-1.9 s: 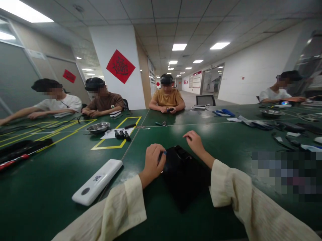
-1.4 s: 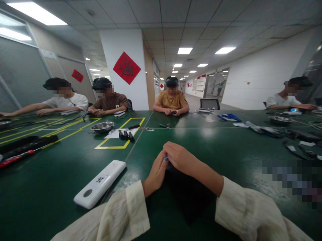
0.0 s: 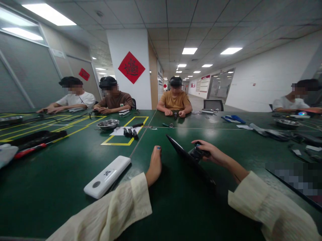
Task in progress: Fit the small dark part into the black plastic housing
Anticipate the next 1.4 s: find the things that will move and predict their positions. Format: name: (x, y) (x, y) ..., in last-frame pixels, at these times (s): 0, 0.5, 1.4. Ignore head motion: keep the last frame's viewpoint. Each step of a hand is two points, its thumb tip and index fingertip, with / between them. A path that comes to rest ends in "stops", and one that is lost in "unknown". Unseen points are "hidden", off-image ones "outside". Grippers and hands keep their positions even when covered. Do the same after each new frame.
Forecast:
black plastic housing: (191, 162) (184, 161) (177, 163)
left hand: (158, 149)/(161, 154) (172, 155)/(170, 165) (171, 155)/(170, 167)
right hand: (197, 148)/(192, 144) (189, 153)/(185, 151) (191, 151)/(185, 148)

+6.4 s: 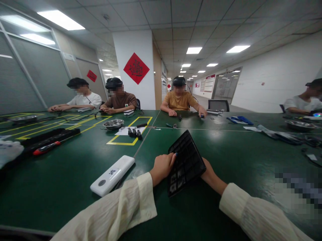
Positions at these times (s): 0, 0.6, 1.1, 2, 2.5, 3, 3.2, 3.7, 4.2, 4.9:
black plastic housing: (186, 163) (180, 161) (178, 159) (178, 162) (178, 163) (178, 162) (179, 162) (180, 162) stops
left hand: (176, 155)/(173, 160) (171, 153)/(171, 161) (170, 152)/(171, 160) (172, 153)/(173, 161) (172, 155)/(172, 166) (173, 155)/(173, 162) (172, 155)/(172, 160) (173, 157)/(171, 157) (174, 156)/(175, 162) (172, 168)/(173, 160)
right hand: (191, 158)/(189, 161) (190, 154)/(187, 152) (188, 153)/(185, 151) (189, 154)/(186, 152) (191, 155)/(188, 153) (192, 155)/(188, 153) (193, 155)/(189, 153) (194, 154)/(191, 153) (196, 154)/(192, 152) (197, 154)/(193, 152)

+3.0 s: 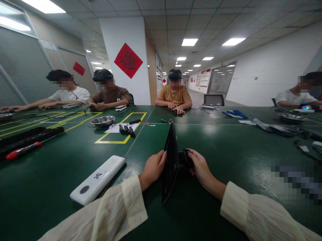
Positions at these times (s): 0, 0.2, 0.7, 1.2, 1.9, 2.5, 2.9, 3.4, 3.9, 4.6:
left hand: (166, 153)/(167, 162) (166, 154)/(166, 160) (167, 156)/(165, 156) (168, 155)/(169, 162) (166, 168)/(167, 159) (165, 161)/(162, 164) (167, 156)/(166, 165) (165, 154)/(167, 158) stops

